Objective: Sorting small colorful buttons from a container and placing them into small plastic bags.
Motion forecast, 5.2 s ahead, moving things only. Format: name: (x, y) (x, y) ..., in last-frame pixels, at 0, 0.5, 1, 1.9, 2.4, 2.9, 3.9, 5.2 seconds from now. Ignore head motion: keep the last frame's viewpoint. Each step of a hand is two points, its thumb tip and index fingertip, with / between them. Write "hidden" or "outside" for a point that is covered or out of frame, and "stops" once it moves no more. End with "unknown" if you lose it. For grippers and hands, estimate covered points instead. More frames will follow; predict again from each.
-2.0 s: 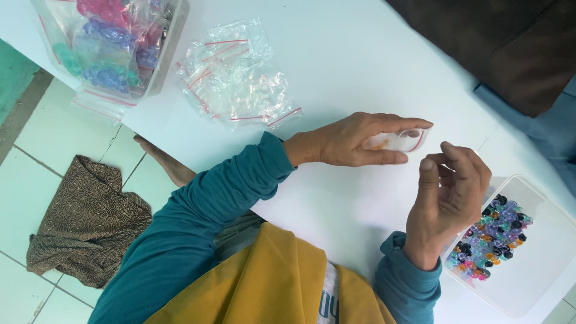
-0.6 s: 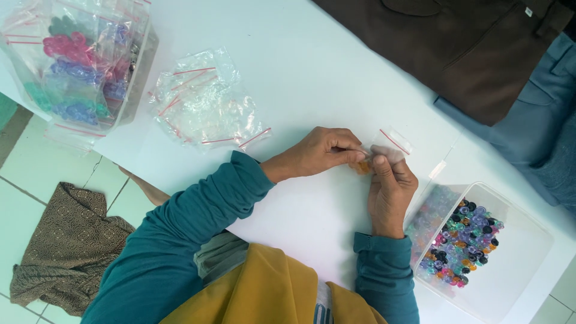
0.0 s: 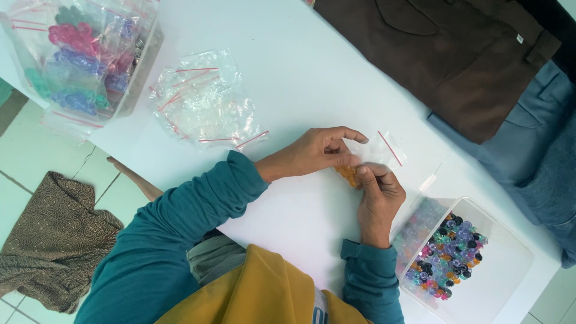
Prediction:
small zip bag of orange buttons: (371, 159) (372, 165) (373, 162) (371, 176) (371, 185) (370, 193) (357, 186) (366, 194)
left hand: (356, 161)/(365, 140) (352, 185)/(369, 150) (357, 174)/(349, 170) (359, 185)/(356, 180) (358, 194)/(356, 188) (357, 201)/(354, 197) (360, 184)/(362, 179) (358, 197)/(357, 193)
right hand: (359, 165)/(361, 171) (355, 166)/(358, 169) (370, 178)/(365, 185) (367, 184)/(367, 185) (364, 186)/(364, 190) (364, 188)/(364, 189) (358, 190)/(358, 189) (359, 196)/(365, 195)

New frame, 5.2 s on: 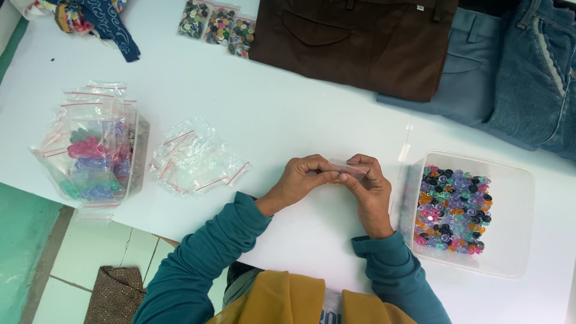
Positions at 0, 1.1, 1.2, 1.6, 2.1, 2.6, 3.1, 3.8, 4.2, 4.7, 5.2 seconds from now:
small zip bag of orange buttons: (344, 170) (341, 169) (345, 172) (343, 171) (341, 167) (346, 172) (346, 176) (330, 165) (283, 175) (154, 184) (89, 175)
left hand: (338, 175)/(338, 173) (332, 167)/(332, 165) (335, 171)/(333, 173) (332, 166)/(331, 167) (333, 165)/(333, 166) (339, 174)/(337, 171) (335, 174)/(337, 169) (318, 171)/(319, 169) (202, 200)/(194, 181) (100, 197)/(15, 213) (107, 195)/(25, 206)
right hand: (339, 174)/(343, 171) (326, 180)/(328, 176) (327, 179)/(330, 172) (319, 180)/(322, 176) (336, 172)/(333, 172) (358, 167)/(355, 166) (354, 170)/(353, 169) (333, 177)/(334, 174) (282, 189)/(285, 183) (119, 197)/(119, 187) (54, 143)/(49, 120)

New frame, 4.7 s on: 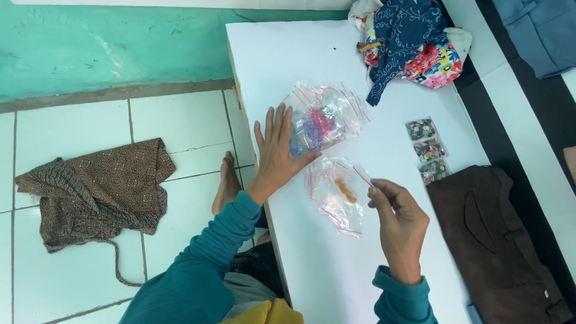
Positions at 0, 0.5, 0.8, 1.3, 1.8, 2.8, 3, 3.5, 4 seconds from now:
small zip bag of orange buttons: (352, 186) (314, 132) stops
left hand: (320, 153)/(289, 108) (321, 156)/(294, 111) (321, 157)/(301, 113) (394, 204)/(385, 160) outside outside outside outside outside
right hand: (375, 191)/(374, 183) (368, 123)/(376, 111) (425, 168)/(433, 152) outside outside outside outside outside outside

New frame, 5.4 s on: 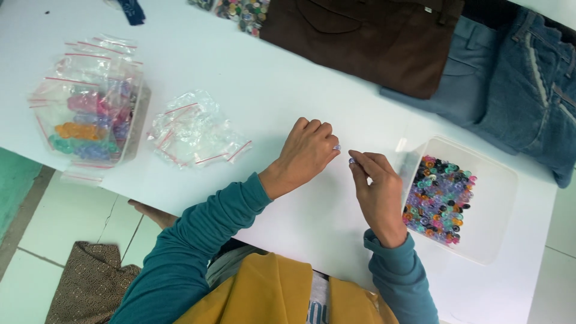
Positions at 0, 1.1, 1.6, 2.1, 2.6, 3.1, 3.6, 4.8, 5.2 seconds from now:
translucent purple button: (337, 148) (319, 147) stops
translucent purple button: (352, 161) hidden (329, 150) stops
translucent purple button: hidden hidden hidden hidden (395, 153) (314, 162) stops
translucent purple button: hidden hidden hidden hidden (416, 172) (330, 164) stops
left hand: (336, 151)/(330, 146) (403, 165)/(407, 155) (453, 178)/(450, 184) (446, 173)/(444, 180) (397, 158)/(396, 151) (312, 165)/(310, 159) (318, 163)/(316, 155) (432, 177)/(426, 183) (432, 176)/(430, 179)
right hand: (355, 164)/(350, 152) (432, 173)/(433, 158) (464, 193)/(461, 184) (457, 192)/(453, 189) (422, 175)/(419, 166) (331, 168)/(330, 158) (332, 169)/(334, 155) (436, 195)/(436, 185) (440, 195)/(439, 186)

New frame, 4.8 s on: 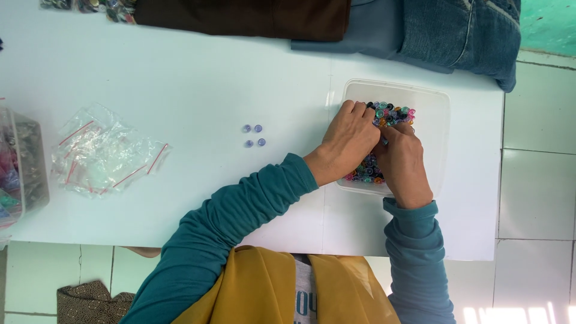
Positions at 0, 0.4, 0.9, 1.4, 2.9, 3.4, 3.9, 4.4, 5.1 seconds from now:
translucent purple button: hidden hidden (317, 133) (246, 167) (245, 162) stops
translucent purple button: hidden hidden (338, 138) (264, 167) (259, 158) stops
translucent purple button: hidden hidden hidden hidden hidden hidden (333, 122) (237, 183) (245, 183)
left hand: (369, 127)/(363, 136) (369, 126)/(366, 130) (308, 135)/(302, 135) (238, 171)/(234, 170) (376, 114)/(373, 126) (376, 114)/(372, 124) (329, 128)/(324, 122) (235, 187)/(232, 184) (245, 184)/(240, 180)
right hand: (380, 144)/(378, 133) (382, 143)/(379, 133) (333, 143)/(333, 133) (259, 170)/(254, 163) (386, 138)/(385, 132) (383, 140)/(383, 133) (353, 149)/(353, 143) (265, 184)/(262, 177) (260, 183)/(260, 174)

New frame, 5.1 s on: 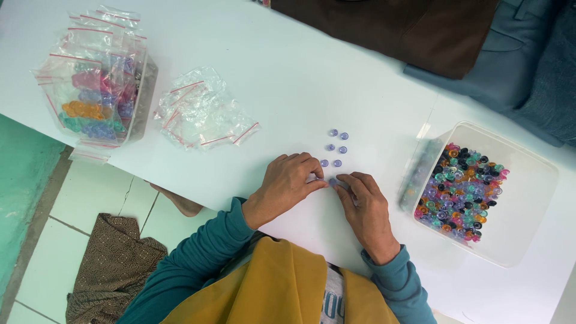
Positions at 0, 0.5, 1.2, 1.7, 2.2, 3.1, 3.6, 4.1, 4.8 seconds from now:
empty clear zip bag: (239, 124) (239, 124) (239, 124) (239, 124) (239, 124) (239, 124) (239, 124) (241, 134) (300, 156)
left hand: (322, 182)/(319, 176) (419, 177)/(420, 171) (457, 163)/(453, 169) (460, 165)/(455, 169) (475, 163)/(477, 162) (336, 122)/(335, 118) (311, 117)/(307, 115) (236, 145)/(237, 138) (285, 154)/(276, 158)
right hand: (339, 185)/(341, 177) (436, 195)/(437, 186) (464, 194)/(466, 182) (463, 192)/(464, 180) (469, 181)/(477, 178) (353, 130)/(358, 122) (320, 124)/(321, 115) (248, 138)/(249, 134) (310, 161)/(307, 153)

